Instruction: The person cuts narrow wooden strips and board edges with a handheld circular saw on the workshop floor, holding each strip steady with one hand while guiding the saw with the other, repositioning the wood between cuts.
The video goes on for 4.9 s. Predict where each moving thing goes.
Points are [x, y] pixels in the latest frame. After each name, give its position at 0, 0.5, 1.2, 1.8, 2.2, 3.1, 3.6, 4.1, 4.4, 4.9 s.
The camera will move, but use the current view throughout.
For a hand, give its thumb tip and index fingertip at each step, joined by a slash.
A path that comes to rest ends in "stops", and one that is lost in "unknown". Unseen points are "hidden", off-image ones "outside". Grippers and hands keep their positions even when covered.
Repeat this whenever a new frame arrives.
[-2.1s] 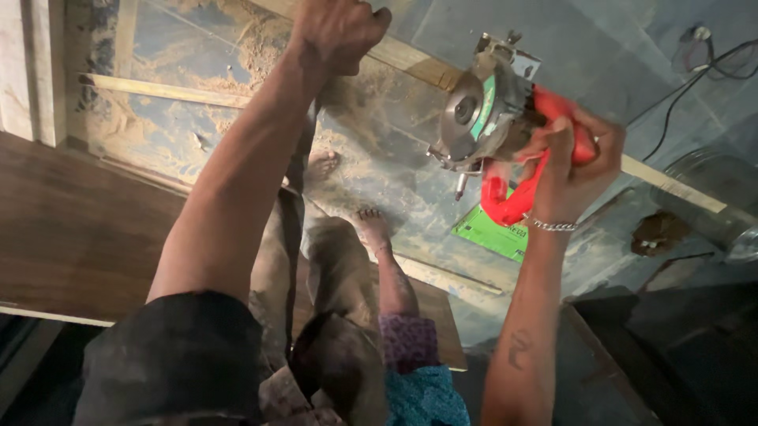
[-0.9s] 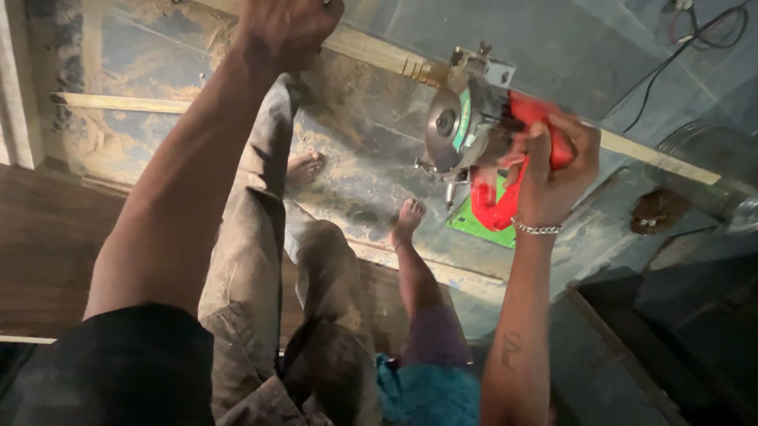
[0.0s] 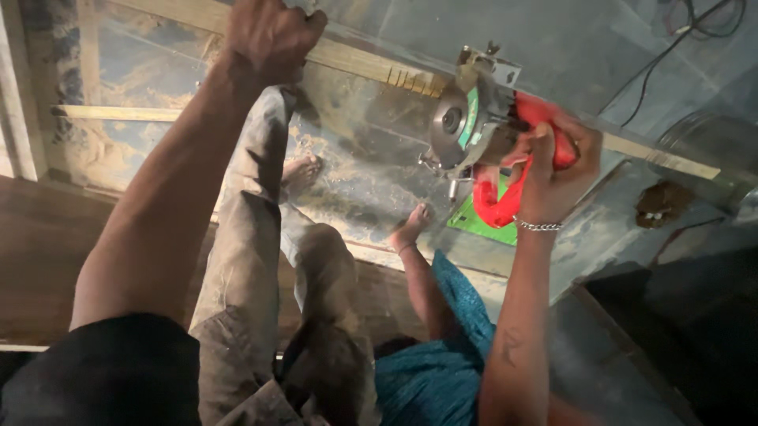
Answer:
circular saw with red handle: [493, 133] [505, 133] [513, 137] [514, 150] [522, 143] [517, 161] [514, 147] [504, 139] [495, 135] [503, 132]
wooden door panel with floral design: [386, 65] [389, 64] [389, 67] [389, 67] [394, 63] [396, 64] [396, 68] [399, 67] [400, 67] [404, 70]
left hand: [291, 52]/[306, 25] [292, 49]/[307, 24] [289, 48]/[304, 27] [288, 44]/[310, 16] [293, 42]/[312, 14] [293, 41]/[312, 19] [296, 48]/[315, 20] [299, 50]/[319, 15] [303, 45]/[326, 12] [309, 51]/[330, 21]
right hand: [543, 128]/[556, 124] [558, 130]/[568, 123] [568, 132]/[578, 126] [568, 144]/[579, 140] [577, 138]/[590, 133] [569, 155]/[579, 149] [563, 145]/[574, 142] [557, 137]/[570, 132] [550, 133]/[561, 128] [562, 126]/[575, 123]

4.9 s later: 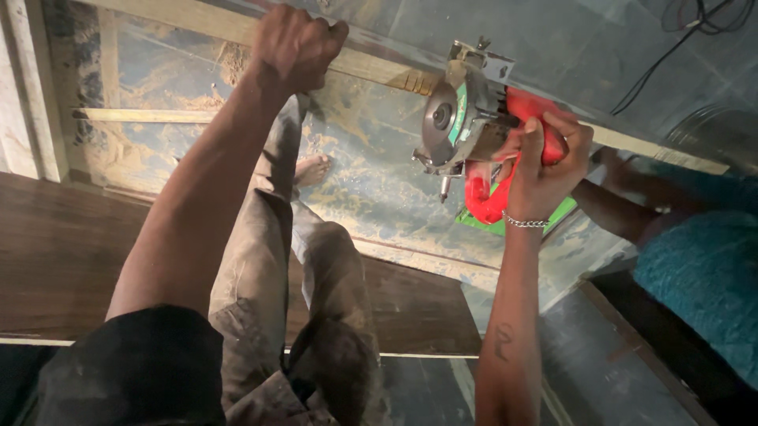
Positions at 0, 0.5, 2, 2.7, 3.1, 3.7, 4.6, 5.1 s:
circular saw with red handle: [482, 127] [483, 146] [488, 144] [489, 145] [499, 201] [449, 215] [408, 198] [405, 189]
wooden door panel with floral design: [402, 71] [403, 73] [399, 82] [397, 89] [397, 88] [380, 91] [383, 92] [348, 87]
left hand: [316, 55]/[334, 28] [316, 53]/[333, 31] [311, 66]/[331, 38] [318, 66]/[327, 55] [309, 98]/[321, 75] [268, 125]/[309, 89] [273, 235]/[288, 179] [209, 105]/[238, 56]
right hand: [532, 121]/[545, 119] [531, 146]/[543, 140] [533, 141]/[546, 133] [534, 144]/[545, 137] [548, 218]/[554, 213] [492, 263]/[486, 251] [441, 241]/[439, 236] [436, 231]/[435, 226]

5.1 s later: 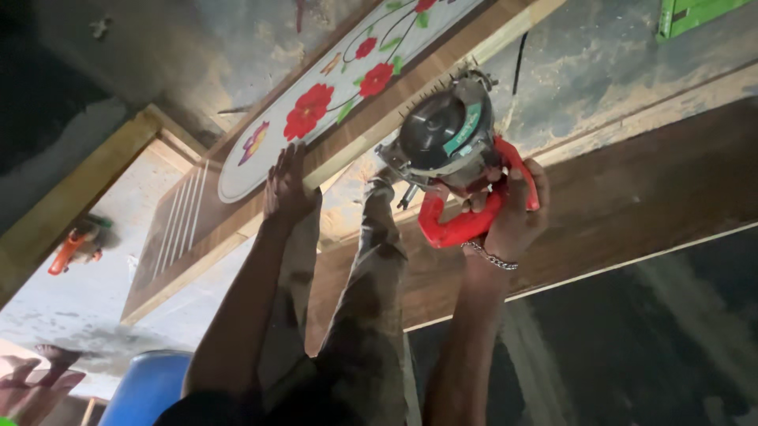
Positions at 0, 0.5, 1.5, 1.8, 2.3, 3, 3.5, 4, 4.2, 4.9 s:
circular saw with red handle: [456, 154] [456, 144] [453, 142] [451, 140] [448, 138] [441, 141] [431, 150] [442, 136] [443, 135] [450, 128]
right hand: [517, 171]/[521, 161] [517, 162]/[522, 151] [511, 162]/[518, 152] [508, 163]/[516, 151] [504, 162]/[513, 152] [494, 167]/[503, 160] [482, 172]/[487, 166] [496, 162]/[502, 152] [498, 162]/[505, 153] [507, 154]/[514, 146]

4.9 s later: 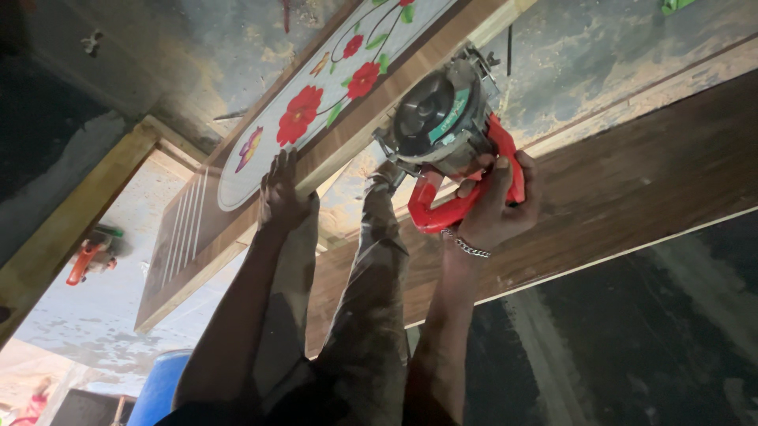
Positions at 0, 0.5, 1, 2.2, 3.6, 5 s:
circular saw with red handle: [445, 135] [450, 129] [456, 124] [470, 113] [646, 87] outside
wooden door panel with floral design: [364, 84] [362, 85] [362, 86] [360, 87] [378, 47] outside
left hand: [313, 193]/[290, 147] [312, 194]/[289, 148] [310, 194]/[288, 149] [310, 198]/[287, 150] [379, 112]/[390, 49] outside
right hand: [506, 160]/[513, 150] [511, 155]/[516, 148] [515, 152]/[525, 142] [531, 139]/[541, 131] [736, 130]/[741, 117] outside

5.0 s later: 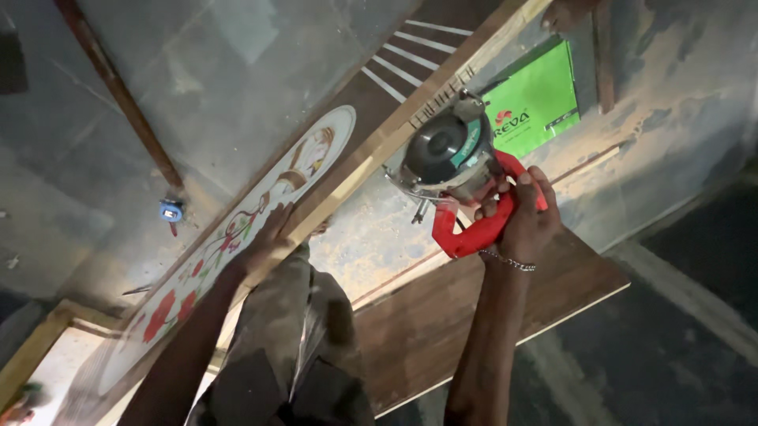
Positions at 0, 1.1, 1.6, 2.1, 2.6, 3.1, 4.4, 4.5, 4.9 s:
circular saw with red handle: [459, 169] [464, 151] [469, 149] [461, 144] [463, 142] [461, 142] [461, 140] stops
wooden door panel with floral design: [225, 263] [322, 171] [241, 241] [224, 253] [229, 248] stops
left hand: [298, 244]/[291, 199] [313, 196]/[302, 154] [301, 237]/[287, 202] [293, 248]/[290, 204] stops
right hand: [524, 178]/[531, 167] [525, 156]/[529, 149] [531, 152]/[534, 150] [529, 147]/[532, 147] stops

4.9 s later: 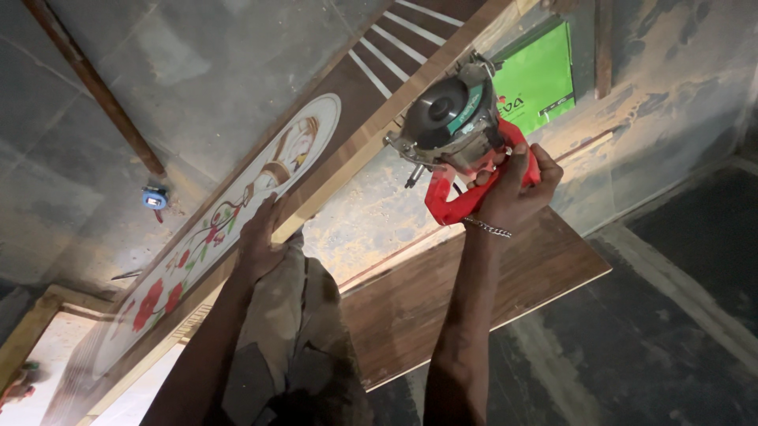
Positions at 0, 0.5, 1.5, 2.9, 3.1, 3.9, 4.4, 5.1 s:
circular saw with red handle: [456, 134] [462, 129] [474, 121] [473, 118] [473, 118] [446, 139] [444, 140] [440, 144]
right hand: [521, 147]/[529, 147] [529, 143]/[536, 142] [543, 132]/[551, 132] [540, 129]/[548, 131] [540, 129]/[549, 128] [510, 154]/[517, 152] [505, 156]/[515, 154] [500, 159]/[510, 157]

